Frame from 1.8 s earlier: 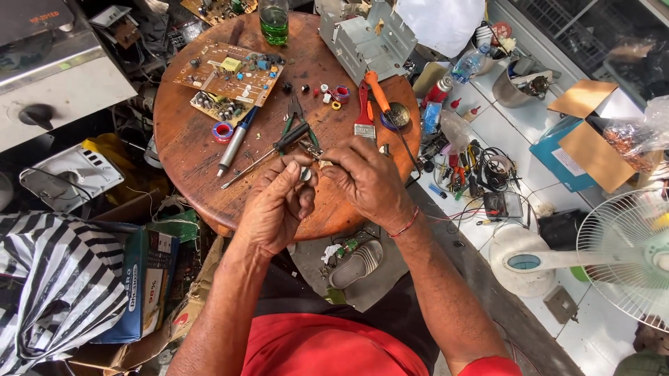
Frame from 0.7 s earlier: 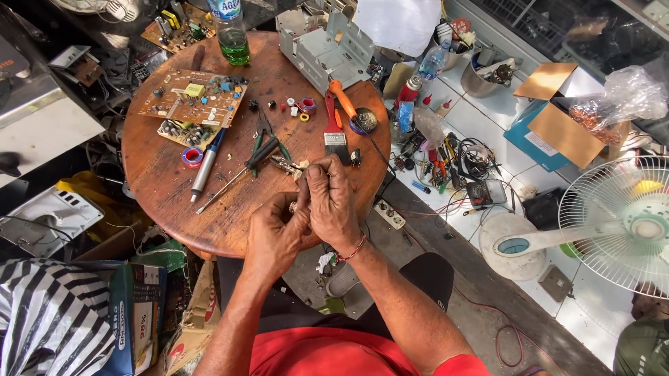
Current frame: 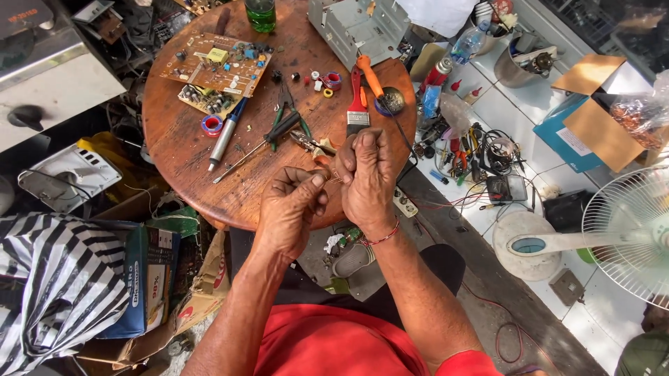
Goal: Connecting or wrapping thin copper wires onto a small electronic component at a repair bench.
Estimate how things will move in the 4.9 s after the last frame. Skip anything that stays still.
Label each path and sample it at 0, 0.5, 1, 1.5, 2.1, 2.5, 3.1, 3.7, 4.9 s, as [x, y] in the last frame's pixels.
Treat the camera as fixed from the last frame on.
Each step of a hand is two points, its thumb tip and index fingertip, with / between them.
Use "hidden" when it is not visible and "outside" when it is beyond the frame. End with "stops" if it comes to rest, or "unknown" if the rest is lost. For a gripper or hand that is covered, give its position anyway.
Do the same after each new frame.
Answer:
thin copper wire: [334, 180] [348, 177] [353, 169] [364, 168] [370, 172] [377, 167] [352, 181] [338, 174] hidden
left hand: [321, 176]/[315, 179] [309, 178]/[319, 171] [300, 176]/[313, 174] [300, 179]/[312, 174] [308, 181]/[308, 171] [316, 191]/[308, 183] [324, 180]/[324, 172] [309, 161]/[311, 158] [336, 182]/[341, 183]
right hand: [370, 134]/[360, 149] [385, 127]/[377, 139] [402, 122]/[392, 135] [419, 119]/[406, 131] [420, 120]/[406, 134] [432, 117]/[419, 133] [366, 148]/[365, 141] [327, 175]/[326, 150] [312, 216]/[308, 179]

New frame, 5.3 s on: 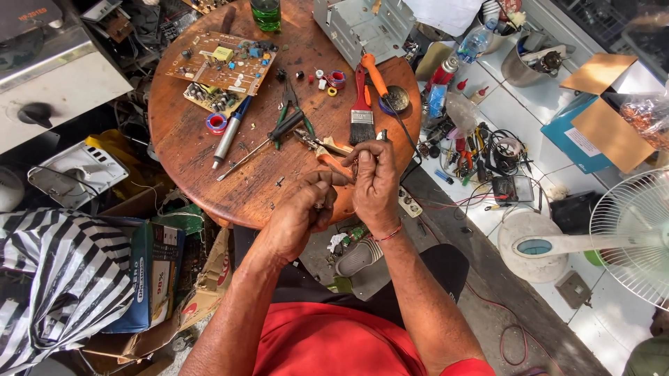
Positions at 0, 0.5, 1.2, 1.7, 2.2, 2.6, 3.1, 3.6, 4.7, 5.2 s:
small white coil bobbin: hidden [306, 187] [317, 184] [314, 183] [310, 183] [317, 179] [314, 184] [325, 190] [315, 189] [315, 182]
thin copper wire: [353, 165] [350, 172] [344, 183] hidden hidden hidden [353, 179] hidden hidden hidden
left hand: [327, 187]/[344, 181] [328, 171]/[324, 170] [336, 180]/[330, 174] [313, 168]/[318, 173] [298, 163]/[311, 167] [312, 169]/[323, 165] [309, 184]/[310, 175] [336, 192]/[337, 183] [305, 172]/[316, 180] [304, 165]/[306, 175]
right hand: [365, 152]/[356, 152] [324, 176]/[308, 164] [366, 157]/[350, 149] [335, 165]/[337, 151] [326, 181]/[325, 180] [345, 163]/[338, 168] [371, 156]/[358, 160] [369, 145]/[353, 145] [320, 174]/[311, 168] [327, 183]/[326, 187]

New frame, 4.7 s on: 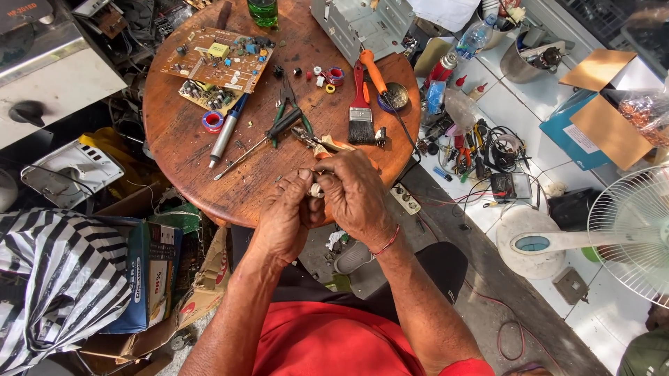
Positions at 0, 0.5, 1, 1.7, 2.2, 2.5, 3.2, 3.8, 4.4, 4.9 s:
thin copper wire: hidden hidden hidden hidden [388, 179] [405, 174] [401, 178] [406, 157] hidden hidden
left hand: [306, 172]/[317, 180] [305, 165]/[307, 175] [320, 182]/[315, 192] [300, 177]/[303, 182] [329, 199]/[330, 174] [330, 203]/[333, 186] [266, 193]/[291, 219] [321, 188]/[325, 189] [334, 189]/[343, 190] [326, 192]/[322, 193]
right hand: [322, 175]/[312, 168] [328, 183]/[327, 187] [367, 157]/[358, 167] [385, 147]/[371, 158] [427, 141]/[404, 152] [453, 134]/[430, 145] [441, 132]/[421, 142] [450, 132]/[437, 133] [347, 169]/[328, 173] [322, 177]/[310, 170]

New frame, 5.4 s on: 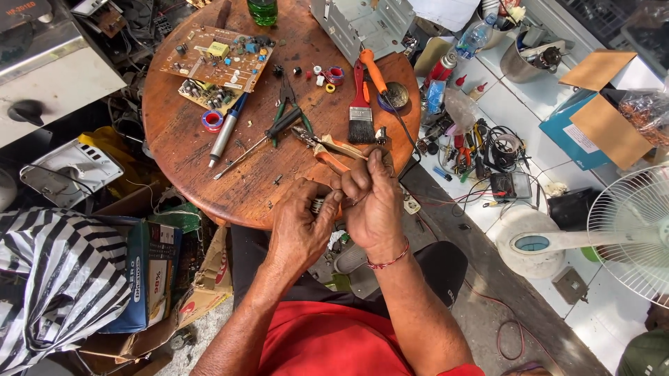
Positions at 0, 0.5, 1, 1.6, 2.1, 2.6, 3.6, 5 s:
small white coil bobbin: [317, 206] [327, 187] [320, 196] [310, 207] [321, 192] [313, 200] hidden [340, 262]
thin copper wire: hidden [370, 171] hidden hidden [349, 194] [353, 194] [387, 183] [437, 172]
left hand: [337, 193]/[333, 196] [330, 193]/[333, 183] [331, 202]/[336, 206] [303, 178]/[324, 230] [332, 193]/[323, 182] [285, 172]/[324, 188] [319, 191]/[323, 186] [341, 269]/[343, 255]
right hand: [378, 154]/[367, 156] [363, 159]/[349, 154] [350, 170]/[338, 161] [318, 197]/[310, 192] [339, 179]/[326, 178] [341, 183]/[331, 180] [374, 171]/[362, 171] [424, 162]/[410, 159]

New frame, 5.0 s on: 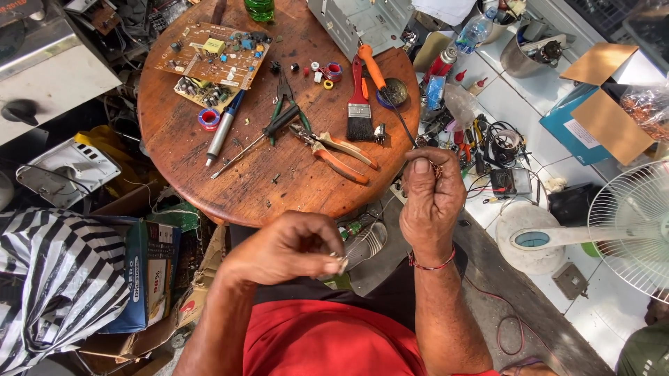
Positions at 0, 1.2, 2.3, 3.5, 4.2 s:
small white coil bobbin: [339, 262] [313, 211] [348, 229] [346, 226] [330, 206]
thin copper wire: [436, 170] [405, 157] [352, 178] [390, 166] [357, 207]
left hand: [339, 269]/[341, 255] [303, 203]/[314, 203] [345, 223]/[352, 234] [344, 215]/[357, 212] [334, 216]/[330, 200]
right hand: [423, 159]/[408, 157] [426, 151]/[409, 149] [330, 188]/[332, 165] [381, 150]/[369, 169] [391, 172]/[363, 169]

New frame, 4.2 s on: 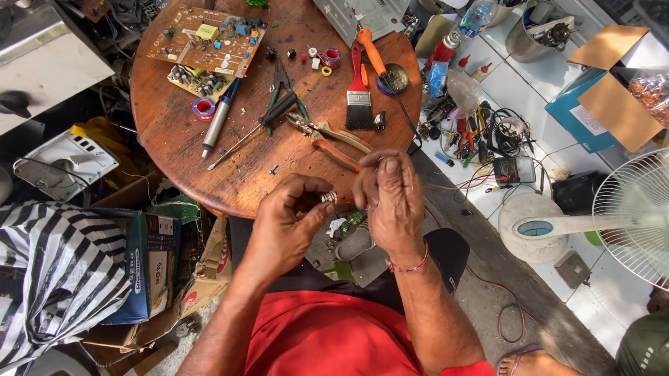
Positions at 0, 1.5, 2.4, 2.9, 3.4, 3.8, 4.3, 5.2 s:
small white coil bobbin: [328, 197] [258, 167] [236, 162] [263, 169] [289, 176] [306, 187] [330, 203] [333, 211]
thin copper wire: [355, 198] hidden hidden hidden [408, 172] [353, 177] [358, 172] [384, 180]
left hand: [333, 207]/[328, 191] [244, 162]/[264, 167] [224, 156]/[238, 168] [217, 144]/[216, 135] [274, 167]/[291, 170] [314, 191]/[325, 194] [319, 190]/[337, 203] [322, 187]/[345, 199]
right hand: [390, 162]/[361, 159] [433, 165]/[402, 172] [489, 162]/[466, 164] [486, 161]/[462, 159] [407, 165]/[386, 158] [342, 211]/[336, 142] [364, 160]/[340, 165] [406, 169]/[386, 150]

